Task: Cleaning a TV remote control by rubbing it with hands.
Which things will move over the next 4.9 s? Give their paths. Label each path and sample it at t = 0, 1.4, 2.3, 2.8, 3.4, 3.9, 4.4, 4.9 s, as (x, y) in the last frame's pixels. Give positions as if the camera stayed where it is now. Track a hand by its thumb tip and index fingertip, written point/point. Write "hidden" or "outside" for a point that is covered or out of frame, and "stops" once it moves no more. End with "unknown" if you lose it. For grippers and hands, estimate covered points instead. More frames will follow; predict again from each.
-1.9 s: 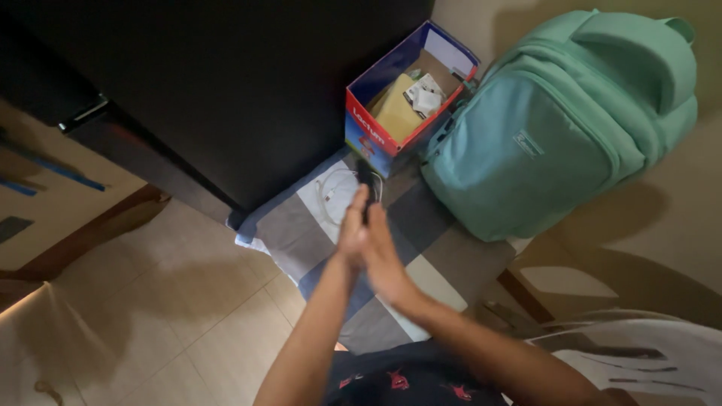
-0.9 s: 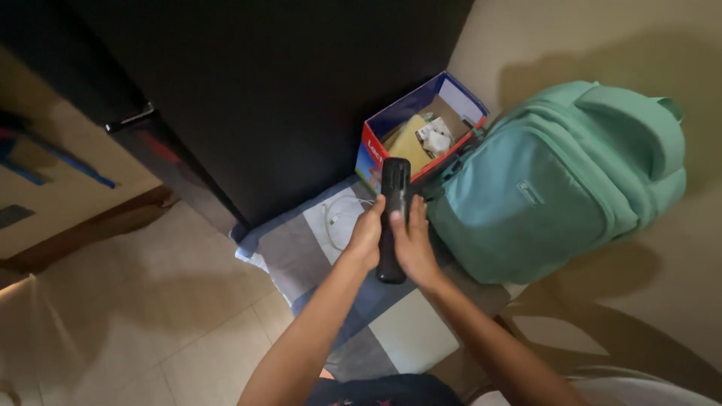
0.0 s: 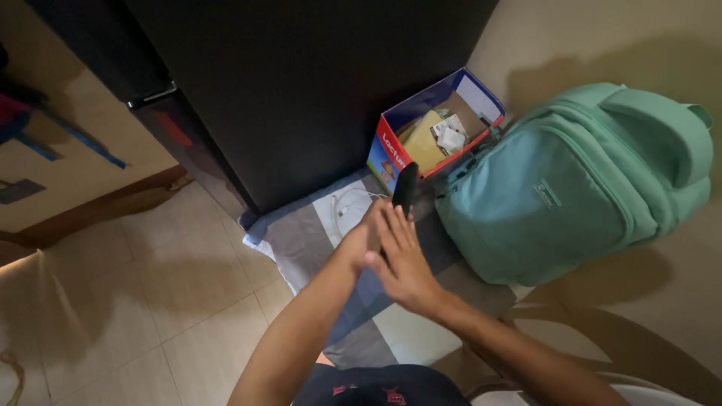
black TV remote control: (398, 205) (401, 231) (409, 254) (404, 256) (379, 250) (375, 249) (372, 223) (388, 262)
left hand: (396, 195)/(411, 202) (397, 207)/(423, 207) (412, 220)/(423, 247) (397, 227)/(413, 240) (368, 224)/(385, 240) (364, 226)/(382, 242) (368, 217)/(381, 224) (388, 230)/(399, 242)
right hand: (373, 250)/(381, 207) (386, 236)/(399, 194) (433, 196)/(461, 165) (408, 211)/(427, 179) (490, 150)/(492, 144) (479, 167)/(480, 170) (366, 263)/(368, 228) (391, 225)/(410, 194)

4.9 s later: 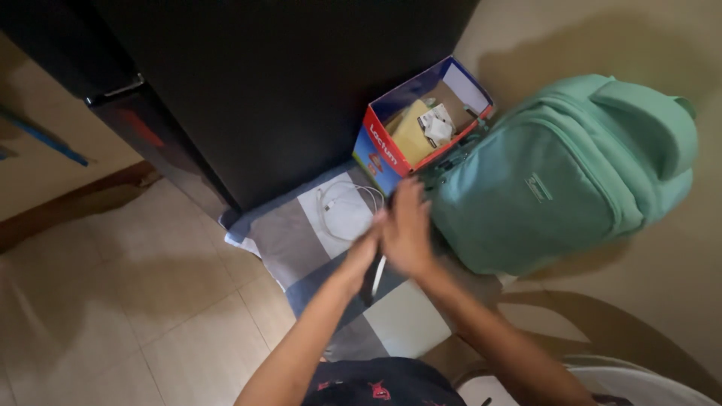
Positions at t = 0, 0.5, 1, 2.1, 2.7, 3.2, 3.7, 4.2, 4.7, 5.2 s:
black TV remote control: (379, 255) (377, 246) (378, 267) (391, 239) (381, 260) (384, 263) (387, 248) (388, 235) (383, 258) (393, 258)
left hand: (380, 222)/(390, 234) (381, 218)/(386, 242) (384, 232)/(393, 235) (374, 235)/(386, 221) (376, 222)/(393, 234) (391, 228)/(395, 258) (385, 219)/(398, 221) (366, 239)/(380, 217) (385, 225)/(394, 248) (399, 225)/(403, 253)
right hand: (383, 217)/(403, 185) (401, 179)/(424, 151) (379, 231)/(396, 194) (362, 248)/(383, 201) (379, 221)/(403, 178) (407, 195)/(430, 162) (372, 237)/(387, 192) (349, 279)/(364, 226) (388, 216)/(416, 173) (420, 187)/(447, 154)

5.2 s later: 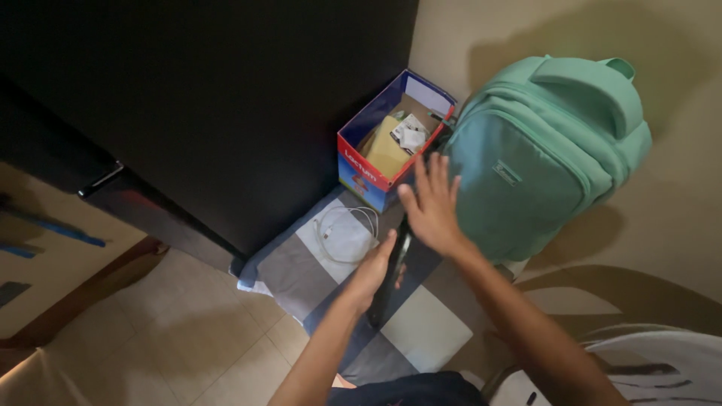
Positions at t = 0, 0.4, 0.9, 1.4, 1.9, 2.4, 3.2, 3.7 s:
black TV remote control: (394, 264) (396, 235) (395, 245) (390, 265) (390, 263) (393, 247) (388, 261) (398, 246)
left hand: (391, 233)/(403, 258) (375, 249)/(383, 230) (387, 246)/(388, 238) (390, 231)/(401, 254) (384, 245)/(395, 240) (383, 240)/(394, 244) (343, 260)/(359, 232) (354, 272)/(362, 232)
right hand: (398, 193)/(416, 158) (359, 291)/(360, 237) (354, 289)/(359, 236) (395, 201)/(411, 166) (368, 260)/(373, 209) (344, 311)/(341, 251) (355, 269)/(356, 212) (343, 304)/(343, 242)

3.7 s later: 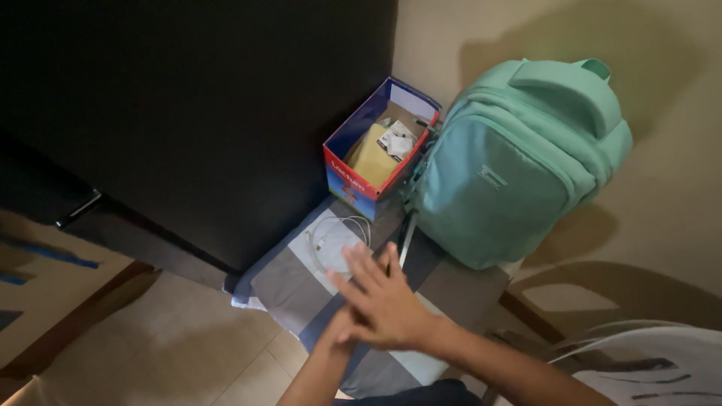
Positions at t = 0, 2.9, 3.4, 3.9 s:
coiled white charging cable: (337, 241) (337, 241) (337, 241) (353, 240)
right hand: (343, 323)/(340, 261) (425, 273)/(421, 251) (392, 257)/(381, 238) (380, 264)/(375, 256)

